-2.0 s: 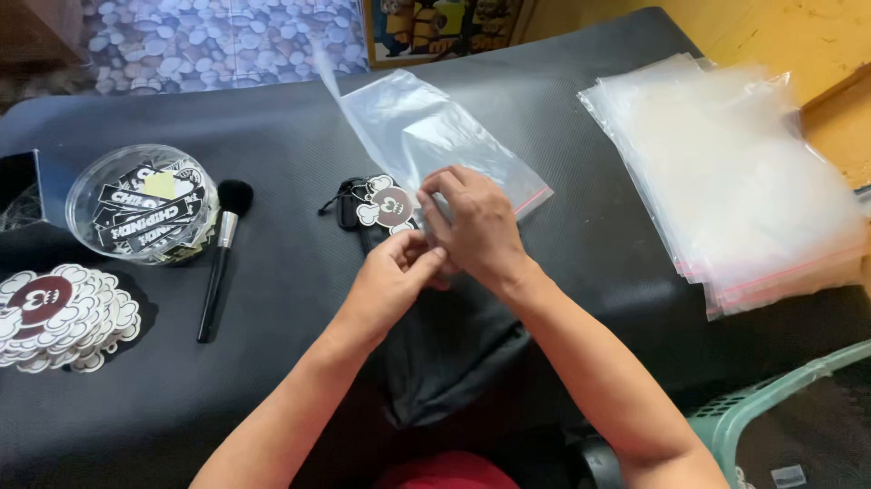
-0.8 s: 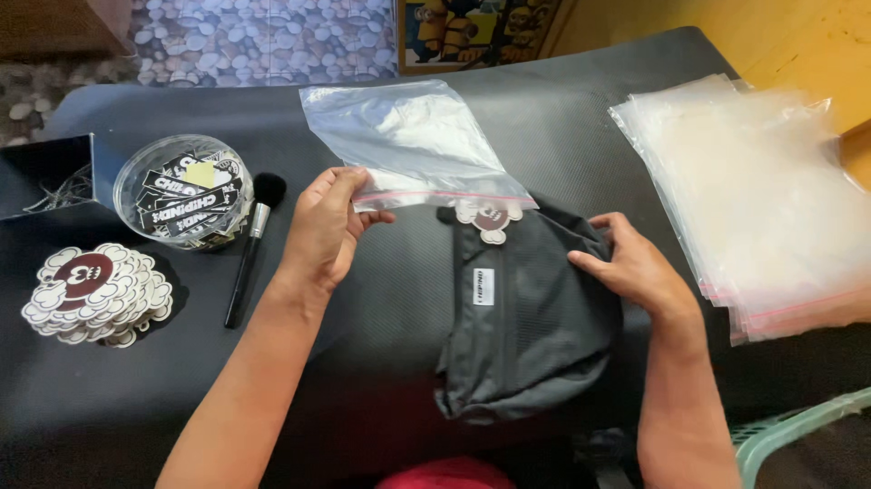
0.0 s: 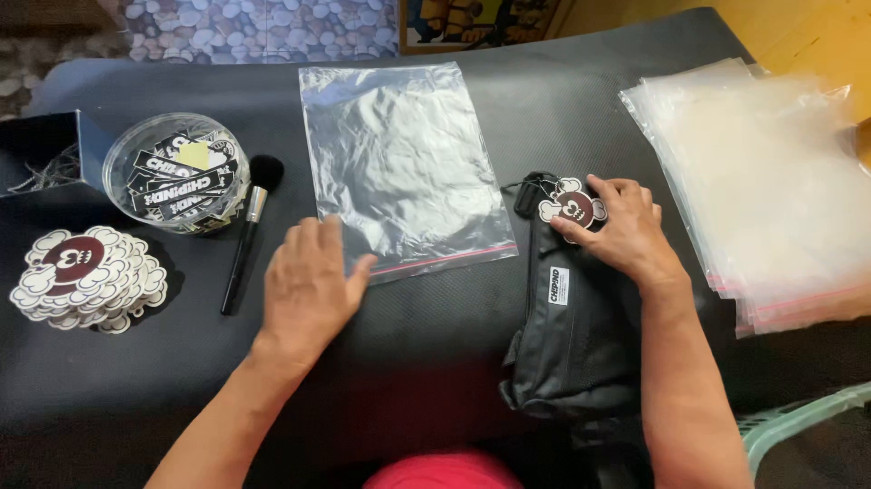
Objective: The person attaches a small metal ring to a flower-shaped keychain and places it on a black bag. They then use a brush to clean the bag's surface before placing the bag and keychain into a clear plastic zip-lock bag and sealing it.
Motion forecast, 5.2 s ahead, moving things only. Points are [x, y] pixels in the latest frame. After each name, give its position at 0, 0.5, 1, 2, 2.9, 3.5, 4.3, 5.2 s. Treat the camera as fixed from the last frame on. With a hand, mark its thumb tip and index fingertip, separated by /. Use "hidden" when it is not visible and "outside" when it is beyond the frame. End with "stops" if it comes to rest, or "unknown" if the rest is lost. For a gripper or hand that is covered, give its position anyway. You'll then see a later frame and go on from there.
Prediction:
clear zip-lock bag with red seal: [403, 170] [402, 169] [397, 166] [414, 133] [441, 146] [446, 148] [439, 146] [448, 148]
black fabric bag with flower-shaped tag: [592, 306] [594, 301] [594, 301] [593, 306] [576, 326] [582, 330] [550, 344] [479, 277]
left hand: [372, 261]/[333, 223] [428, 261]/[410, 272] [415, 243]/[415, 239] [442, 153]/[438, 154] [502, 210]/[496, 212] [504, 228]/[498, 230] [516, 227]/[483, 233] [481, 232]/[482, 245]
right hand: [554, 224]/[589, 181] [528, 229]/[541, 187] [452, 276]/[443, 259] [557, 234]/[593, 177] [517, 269]/[545, 194] [625, 266]/[676, 249] [613, 342]/[623, 330] [535, 317]/[555, 274]

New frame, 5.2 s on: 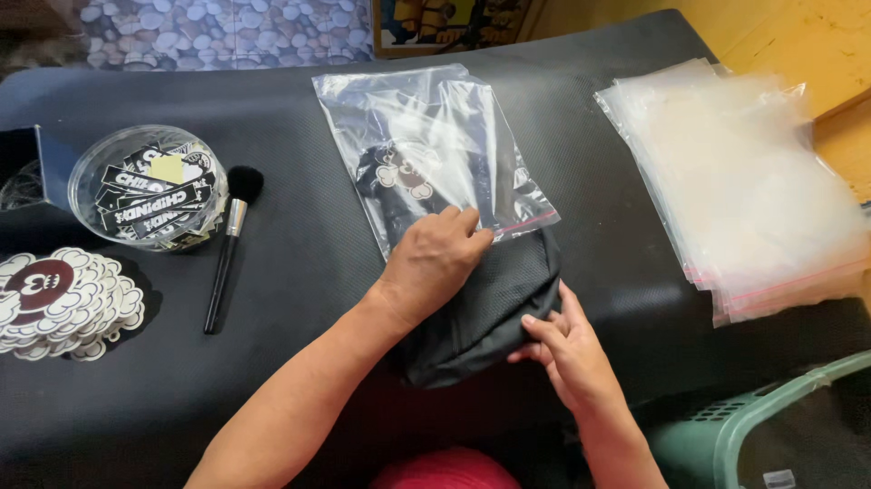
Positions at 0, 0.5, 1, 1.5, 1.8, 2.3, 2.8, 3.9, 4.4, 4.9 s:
clear zip-lock bag with red seal: [433, 156] [432, 163] [431, 164] [430, 164] [435, 155] [442, 167] [441, 180] [430, 193] stops
black fabric bag with flower-shaped tag: [470, 283] [458, 258] [443, 213] [435, 199] [440, 194] [443, 207] [446, 221] [426, 192] stops
left hand: [469, 239]/[471, 251] [475, 235]/[473, 238] [503, 223]/[517, 214] [509, 218]/[513, 227] [466, 245]/[462, 234] [416, 274]/[427, 266] [401, 290]/[408, 288] [387, 307]/[377, 277] [386, 304]/[366, 278] [378, 305]/[371, 282]
right hand: [526, 319]/[542, 275] [504, 299]/[507, 270] [499, 282]/[501, 254] [490, 252]/[492, 230] [507, 245]/[508, 232] [494, 271]/[503, 252] [471, 303]/[480, 284] [486, 298]/[474, 290] [447, 307]/[475, 245] [403, 290]/[416, 239]

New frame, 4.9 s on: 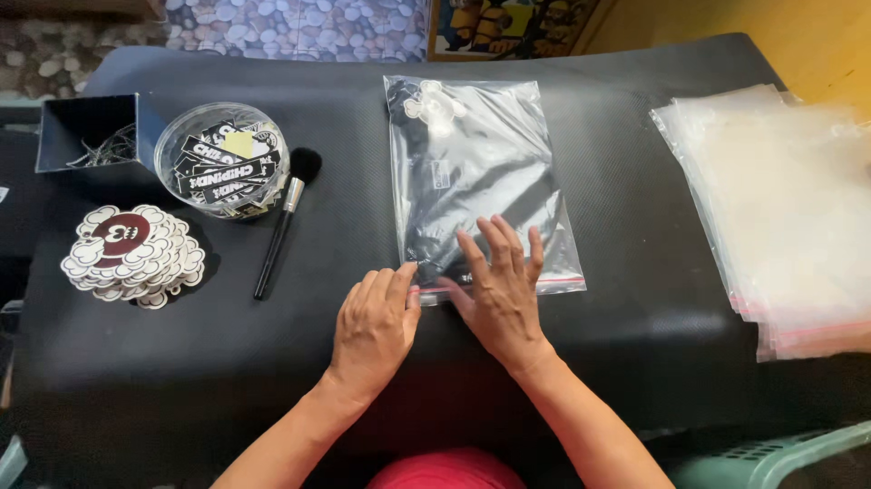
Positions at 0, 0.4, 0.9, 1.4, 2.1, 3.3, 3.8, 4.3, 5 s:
clear zip-lock bag with red seal: [479, 187] [479, 188] [478, 190] [476, 188] [461, 196] [464, 194] [465, 199] [454, 199] [487, 193]
black sticker with white lettering: hidden hidden hidden hidden hidden hidden [201, 139] [229, 98] [559, 314]
left hand: [415, 290]/[412, 267] [416, 296]/[413, 276] [402, 289]/[397, 309] [399, 294]/[400, 307] [395, 288]/[377, 286] [394, 295]/[385, 288] [395, 292]/[383, 284] [415, 319]/[394, 292] [475, 265]/[463, 275]
right hand: [439, 280]/[460, 232] [464, 291]/[463, 254] [590, 267]/[590, 284] [581, 275]/[578, 290] [348, 203]/[352, 195] [234, 170]/[237, 158] [230, 151]/[230, 137] [255, 120]/[244, 121] [573, 331]/[560, 318]

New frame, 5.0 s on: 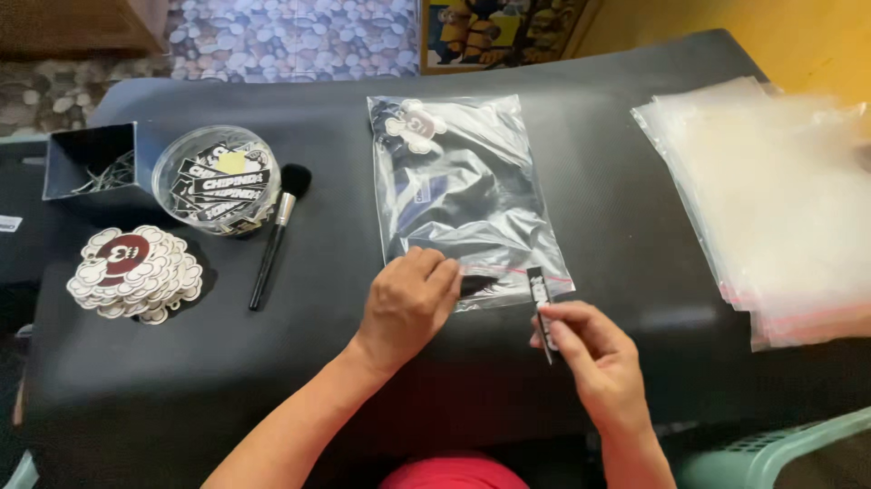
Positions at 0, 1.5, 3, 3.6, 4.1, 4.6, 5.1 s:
black sticker with white lettering: [542, 310] [483, 200] stops
left hand: [456, 267]/[445, 277] [402, 305]/[403, 288] [387, 305]/[385, 327] [384, 309]/[377, 331] [379, 315]/[378, 331] [550, 294]/[555, 290] [552, 288]/[554, 295]
right hand: [556, 325]/[543, 313] [525, 316]/[531, 297] [566, 280]/[571, 301] [567, 284]/[570, 301] [567, 286]/[564, 295] stops

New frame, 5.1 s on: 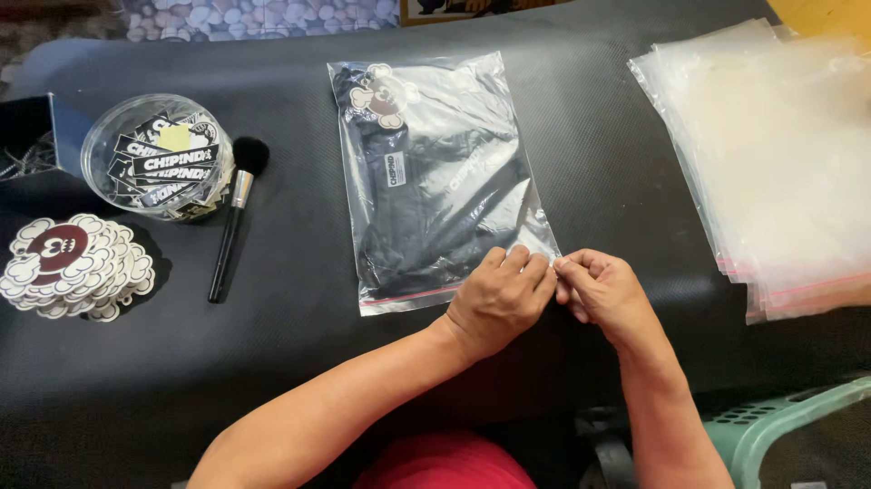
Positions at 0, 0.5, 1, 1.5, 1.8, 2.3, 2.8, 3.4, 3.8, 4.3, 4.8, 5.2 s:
left hand: [540, 270]/[542, 276] [544, 271]/[543, 280] [546, 273]/[544, 282] [544, 271]/[541, 281] [543, 272]/[541, 280] [532, 267]/[531, 277] [535, 266]/[531, 280] [534, 266]/[531, 279] [535, 271]/[533, 280] [527, 266]/[527, 276] [519, 270]/[519, 283] [520, 269]/[520, 284]
right hand: [555, 261]/[554, 271] [557, 260]/[554, 272] [556, 265]/[553, 279] [557, 263]/[552, 275] [557, 261]/[553, 275] [574, 276]/[584, 248] [553, 268]/[549, 265] [566, 266]/[560, 261] [569, 265]/[558, 263] [559, 264]/[546, 264] [560, 263]/[552, 264] [551, 267]/[551, 260]

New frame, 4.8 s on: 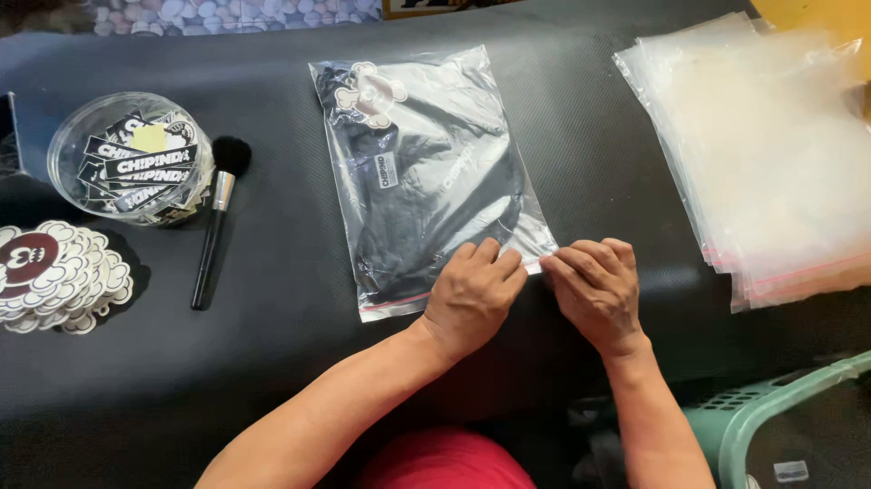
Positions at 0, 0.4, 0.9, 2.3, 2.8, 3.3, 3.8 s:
right hand: [549, 259]/[541, 260] [540, 263]/[540, 256] [538, 262]/[531, 265] [537, 263]/[532, 264] [534, 262]/[530, 260] [530, 264]/[525, 265] [527, 265]/[526, 267]

